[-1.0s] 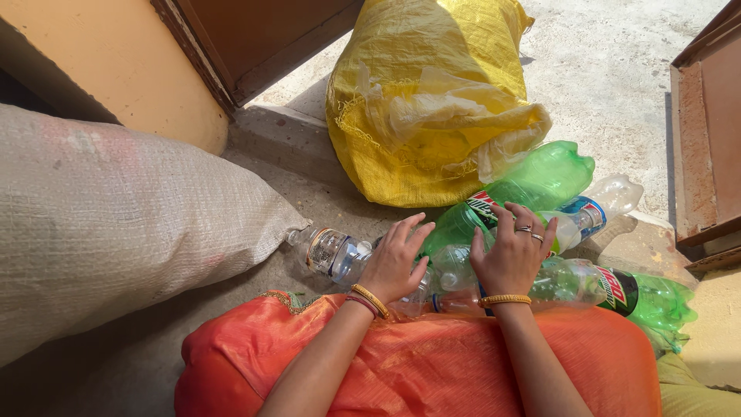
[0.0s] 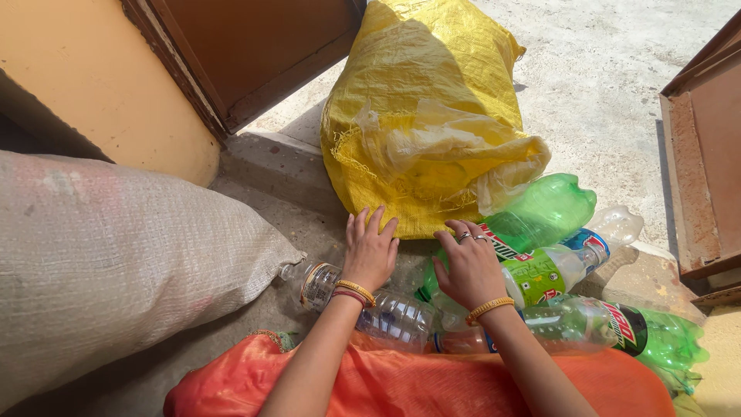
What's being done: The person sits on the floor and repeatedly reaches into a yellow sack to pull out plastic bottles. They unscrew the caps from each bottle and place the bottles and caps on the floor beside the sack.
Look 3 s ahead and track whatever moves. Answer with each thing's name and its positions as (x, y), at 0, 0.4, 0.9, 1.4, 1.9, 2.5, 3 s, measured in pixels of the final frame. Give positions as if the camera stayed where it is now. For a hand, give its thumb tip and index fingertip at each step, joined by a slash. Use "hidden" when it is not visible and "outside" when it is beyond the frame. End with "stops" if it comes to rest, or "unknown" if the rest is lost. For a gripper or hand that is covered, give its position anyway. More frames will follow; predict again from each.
left hand: (396, 242)/(395, 220) (395, 234)/(392, 204) (396, 242)/(393, 207) (388, 222)/(379, 228) (375, 217)/(357, 179) (404, 166)/(381, 124) (434, 174)/(384, 136)
right hand: (437, 259)/(440, 235) (433, 220)/(429, 187) (415, 234)/(420, 228) (438, 174)/(428, 154) (449, 171)/(440, 157) (452, 169)/(435, 138) (446, 171)/(444, 141)

